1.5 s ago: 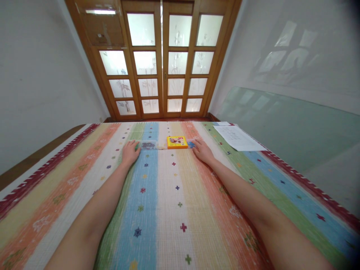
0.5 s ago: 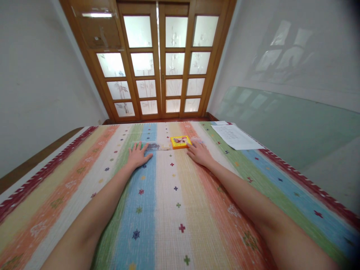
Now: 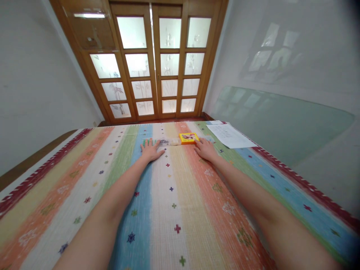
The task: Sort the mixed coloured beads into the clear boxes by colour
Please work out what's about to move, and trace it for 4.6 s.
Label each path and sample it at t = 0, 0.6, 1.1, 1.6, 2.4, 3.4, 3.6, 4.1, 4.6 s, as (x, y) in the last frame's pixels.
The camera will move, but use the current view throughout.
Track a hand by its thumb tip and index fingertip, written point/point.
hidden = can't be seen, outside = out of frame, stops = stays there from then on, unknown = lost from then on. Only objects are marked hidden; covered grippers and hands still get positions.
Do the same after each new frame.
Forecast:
clear box of green beads: (144, 145) (155, 140) stops
clear box of purple beads: (158, 144) (169, 139) stops
right hand: (195, 148)/(195, 141) (199, 144)/(199, 138) (189, 150)/(186, 143) (163, 171)/(163, 157) stops

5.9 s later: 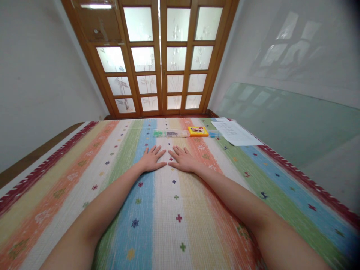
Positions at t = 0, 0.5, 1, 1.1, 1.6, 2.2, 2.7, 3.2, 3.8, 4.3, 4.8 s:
yellow hinged box with picture lid: (197, 131) (197, 131) (197, 131) (197, 131) (195, 132) (172, 139) (166, 139) (165, 136) stops
clear box of green beads: (159, 134) (159, 134) (159, 134) (160, 133) (156, 135) (130, 142) (124, 143) stops
clear box of purple beads: (171, 134) (171, 134) (171, 134) (171, 134) (169, 135) (143, 143) (138, 143) stops
small clear box for yellow beads: (183, 134) (183, 134) (183, 134) (183, 134) (180, 135) (156, 143) (150, 144) (149, 141) stops
clear box for blue beads: (214, 135) (214, 135) (214, 135) (212, 133) (208, 134) (186, 141) (181, 143) (180, 149) (172, 145) (159, 150) (157, 150)
bunch of blue beads: (213, 135) (213, 135) (213, 135) (212, 133) hidden hidden (181, 144) (179, 149) (172, 146) (158, 151) (157, 152)
left hand: (166, 164)/(166, 151) (159, 151)/(160, 147) (163, 143)/(161, 134) (165, 142)/(161, 133) (161, 141)/(159, 134) (132, 146)/(132, 141) (131, 146)/(132, 142) (152, 154)/(152, 146) (152, 152)/(153, 143) (158, 156)/(159, 145) (159, 156)/(159, 143)

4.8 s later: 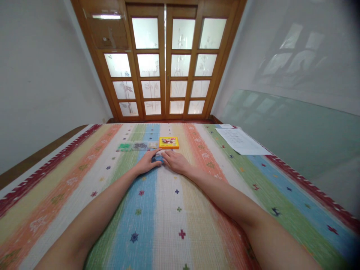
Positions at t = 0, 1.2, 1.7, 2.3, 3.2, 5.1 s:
clear box for blue beads: (160, 157) (163, 155) (164, 155) stops
bunch of blue beads: (159, 159) (162, 158) (161, 158) (162, 161) (162, 166) (162, 166)
left hand: (161, 163)/(162, 149) (151, 159)/(159, 157) (152, 158)/(158, 159) (153, 157)/(158, 157) (158, 156)/(162, 151) (163, 156)/(162, 150)
right hand: (163, 161)/(162, 157) (172, 156)/(168, 152) (174, 156)/(170, 149) (171, 156)/(167, 151) (167, 161)/(167, 143) (170, 152)/(173, 141)

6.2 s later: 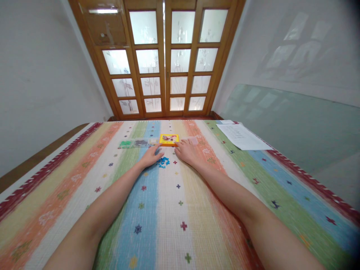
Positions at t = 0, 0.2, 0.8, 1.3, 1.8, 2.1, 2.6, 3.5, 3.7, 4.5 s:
bunch of cream beads: hidden hidden hidden hidden (169, 145) (163, 151) (162, 156) stops
left hand: (163, 154)/(163, 145) (161, 152)/(161, 144) (161, 154)/(159, 141) (163, 157)/(165, 145) (158, 149)/(159, 146) (150, 146)/(152, 142) (152, 148)/(154, 148) (157, 152)/(158, 153) (157, 151)/(157, 152) (155, 149)/(157, 139)
right hand: (176, 149)/(175, 144) (176, 150)/(177, 144) (175, 147)/(176, 146) (176, 145)/(177, 146) (185, 137)/(183, 141) (185, 137)/(183, 141) (186, 138)/(186, 139) (181, 141)/(178, 144) (181, 141)/(178, 145) (175, 148)/(174, 142)

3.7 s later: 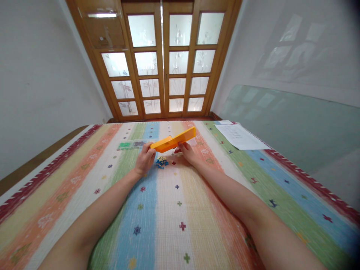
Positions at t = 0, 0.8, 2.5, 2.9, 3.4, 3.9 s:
yellow hinged box with picture lid: (173, 141) (170, 148) (162, 149) (161, 148) (163, 146) (168, 142)
left hand: (156, 152)/(156, 153) (153, 150)/(155, 140) unknown
right hand: (179, 142)/(176, 146) (174, 149)/(173, 143) (169, 151)/(167, 144) (169, 152)/(167, 144) (169, 154)/(165, 143) (176, 151)/(170, 140)

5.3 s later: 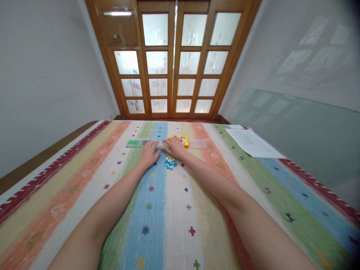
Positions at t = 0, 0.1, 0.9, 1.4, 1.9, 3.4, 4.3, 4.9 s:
small clear box for yellow beads: (161, 145) (164, 147) (173, 153) (176, 155) (175, 152) (168, 153) (174, 151) (195, 145)
left hand: (161, 151)/(161, 142) (164, 151)/(164, 143) (170, 159)/(171, 144) (167, 157)/(178, 151) (168, 156)/(171, 143) (162, 148)/(163, 145) (162, 155)/(165, 152) (163, 153)/(166, 149)
right hand: (163, 149)/(163, 143) (165, 151)/(165, 145) (181, 151)/(177, 147) (182, 154)/(180, 151) (179, 155)/(176, 147) (175, 155)/(170, 147) (178, 152)/(174, 149) (197, 145)/(195, 143)

